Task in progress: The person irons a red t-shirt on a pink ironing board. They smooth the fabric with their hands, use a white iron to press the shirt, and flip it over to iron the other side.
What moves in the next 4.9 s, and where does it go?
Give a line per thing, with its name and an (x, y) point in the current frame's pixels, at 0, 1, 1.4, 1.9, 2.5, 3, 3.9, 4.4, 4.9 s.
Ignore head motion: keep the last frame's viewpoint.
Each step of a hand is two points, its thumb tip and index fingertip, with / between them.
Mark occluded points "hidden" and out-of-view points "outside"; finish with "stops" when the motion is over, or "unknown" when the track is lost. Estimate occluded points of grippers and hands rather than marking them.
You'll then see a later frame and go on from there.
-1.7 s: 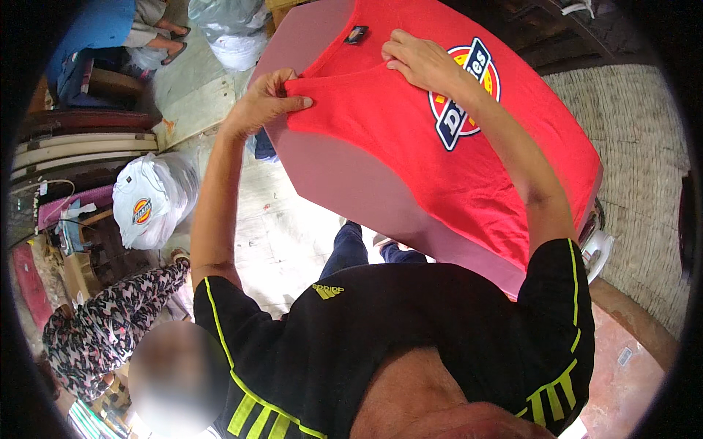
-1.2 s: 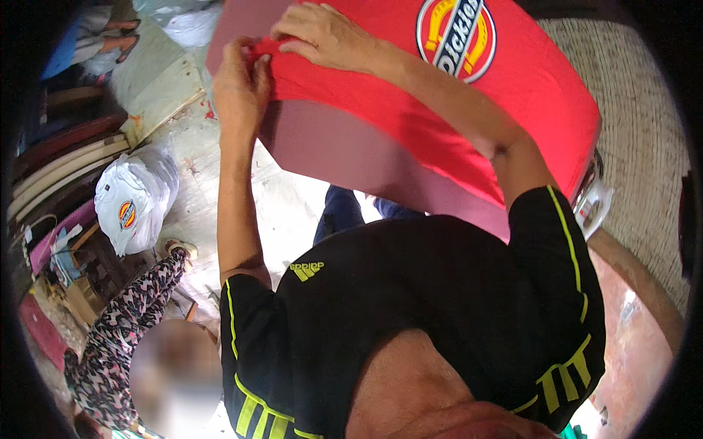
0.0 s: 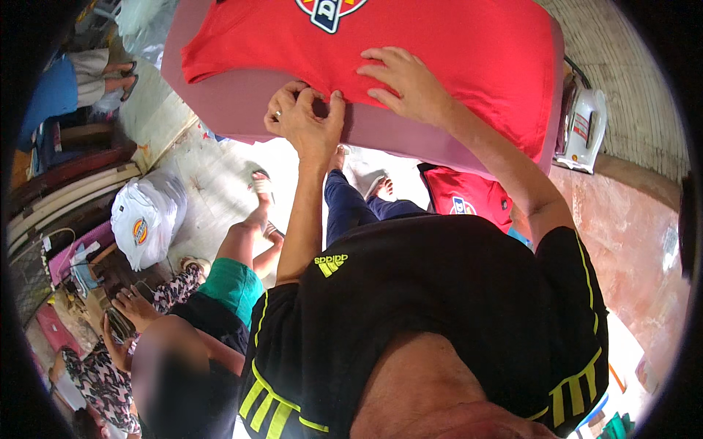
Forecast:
red sleeveless Dickies t-shirt: (384, 33) (408, 25) (408, 29) (384, 36) (390, 16) (395, 5) stops
left hand: (340, 95)/(322, 100) (317, 88)/(302, 97) (312, 89)/(298, 97) (320, 100)/(303, 95) (271, 58)/(259, 54) (218, 64)/(195, 57) (319, 1)/outside (289, 37)/(252, 20) (163, 8)/outside
right hand: (370, 88)/(360, 67) (526, 158)/(537, 153) (536, 144)/(537, 145) (534, 156)/(540, 149) (329, 73)/(318, 52) (327, 89)/(312, 61) (344, 90)/(329, 61) stops

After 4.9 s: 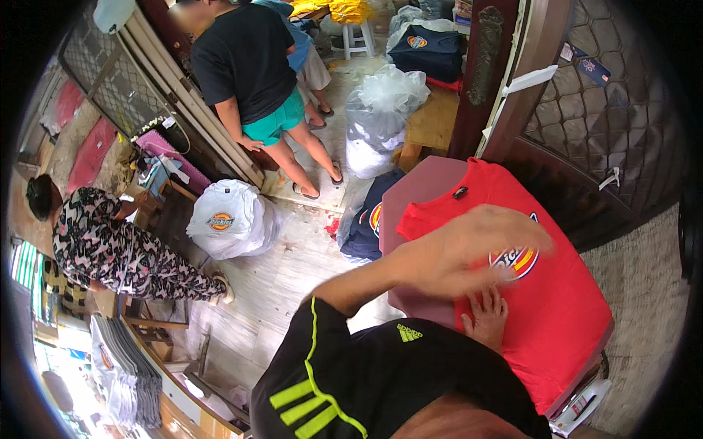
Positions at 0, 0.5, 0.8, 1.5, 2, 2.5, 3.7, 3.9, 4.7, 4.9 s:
left hand: (508, 287)/(536, 252) (499, 399)/(544, 389) (489, 380)/(536, 366) (457, 268)/(450, 233) (442, 253)/(432, 222) unknown
right hand: (465, 316)/(473, 291) (467, 308)/(475, 285) (473, 309)/(484, 286) (467, 318)/(475, 294) (464, 322)/(473, 299) (467, 318)/(473, 294) (468, 312)/(474, 287) (466, 314)/(474, 289) (514, 291)/(539, 279) (542, 250)/(563, 244)

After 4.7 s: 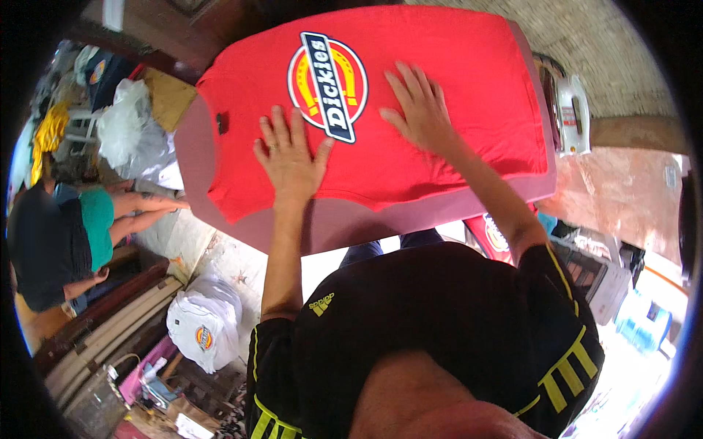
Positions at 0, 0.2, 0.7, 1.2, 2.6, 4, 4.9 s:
left hand: (329, 140)/(291, 110) (297, 132)/(261, 108) (330, 102)/(298, 73) (479, 171)/(482, 129) (268, 194)/(233, 194) (312, 92)/(288, 68) (332, 75)/(305, 49)
right hand: (383, 111)/(391, 74) (361, 48)/(375, 20) unknown

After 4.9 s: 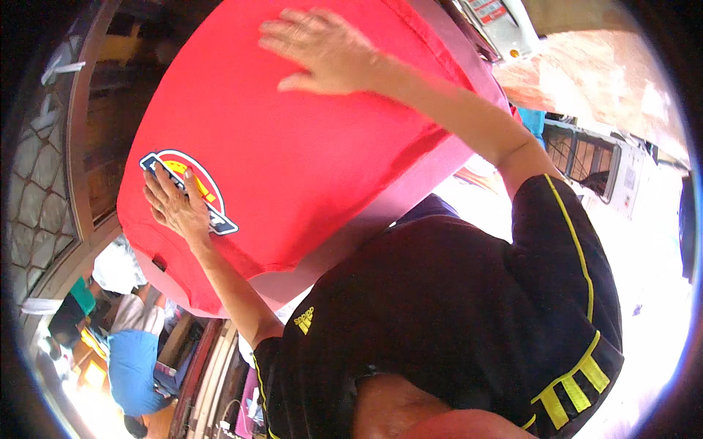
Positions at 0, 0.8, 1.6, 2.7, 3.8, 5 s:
white iron: (497, 20) (497, 20) (498, 5) (462, 78) (378, 80) (306, 254)
left hand: (187, 168)/(155, 162) (319, 133)/(273, 101) (463, 146)/(469, 114) (371, 146)/(345, 126) (334, 161)/(278, 157) (225, 286)/(208, 299)
right hand: (282, 84)/(267, 35) (408, 107)/(409, 59) outside (451, 46)/(448, 24) (357, 66)/(366, 44) (299, 256)/(292, 220)

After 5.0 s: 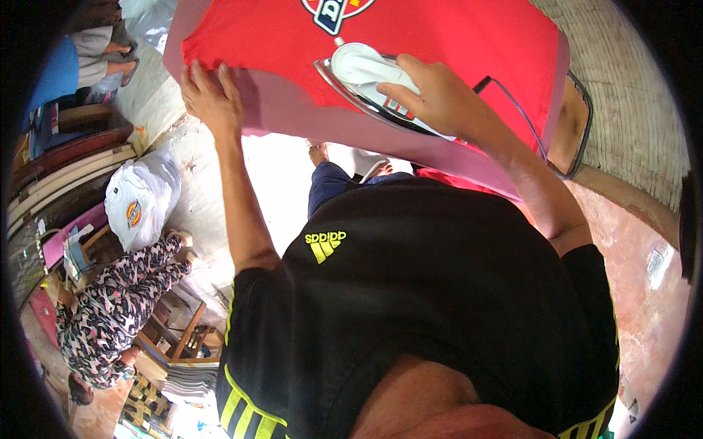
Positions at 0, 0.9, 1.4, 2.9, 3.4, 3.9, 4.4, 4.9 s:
white iron: (390, 93) (224, 63) (253, 60) (247, 62) (218, 39) (263, 51) (423, 78) (402, 77)
left hand: (230, 63)/(199, 58) (188, 59)/(190, 62) (187, 50)/(183, 49) (201, 42)/(194, 49) (193, 48)/(195, 56) (239, 48)/(224, 27) (266, 48)/(253, 22) (278, 54)/(260, 27)
right hand: (378, 89)/(394, 73) (209, 58)/(232, 45) (223, 47)/(258, 37) (238, 55)/(264, 46) (206, 33)/(233, 23) (254, 40)/(285, 38) (423, 65)/(433, 64) (402, 68)/(419, 67)

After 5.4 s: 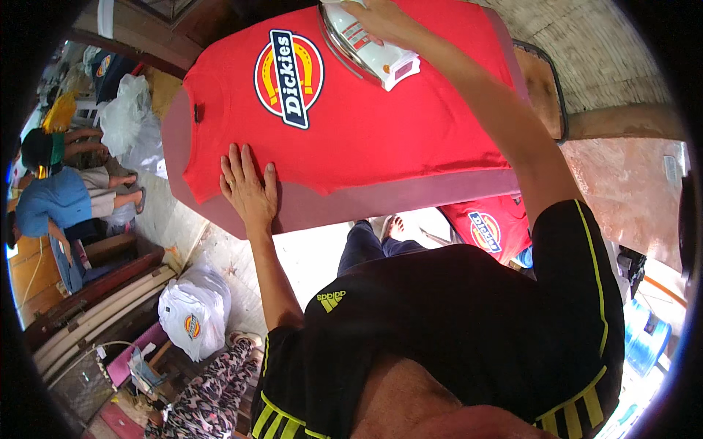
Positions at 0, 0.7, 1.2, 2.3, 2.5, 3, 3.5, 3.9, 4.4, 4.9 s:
white iron: (365, 42) (502, 46) (471, 152) (406, 94) (378, 49) (490, 33) (515, 111) (506, 77) (482, 140) (402, 119)
left hand: (270, 164)/(243, 146) (424, 184)/(422, 141) (397, 162)/(366, 130) (338, 175)/(321, 159) (357, 162)/(339, 142) (386, 151)/(365, 123) (380, 145)/(359, 117) (379, 145)/(359, 117) (358, 158)/(320, 138) (340, 174)/(309, 158)
right hand: (343, 8)/(357, 16) (504, 14)/(510, 20) (473, 148)/(471, 122) (402, 77)/(415, 76) (366, 27)/(380, 30) (481, 1)/outside (524, 99)/(528, 87) (509, 52)/(509, 49) (483, 133)/(478, 119) (398, 111)/(400, 95)

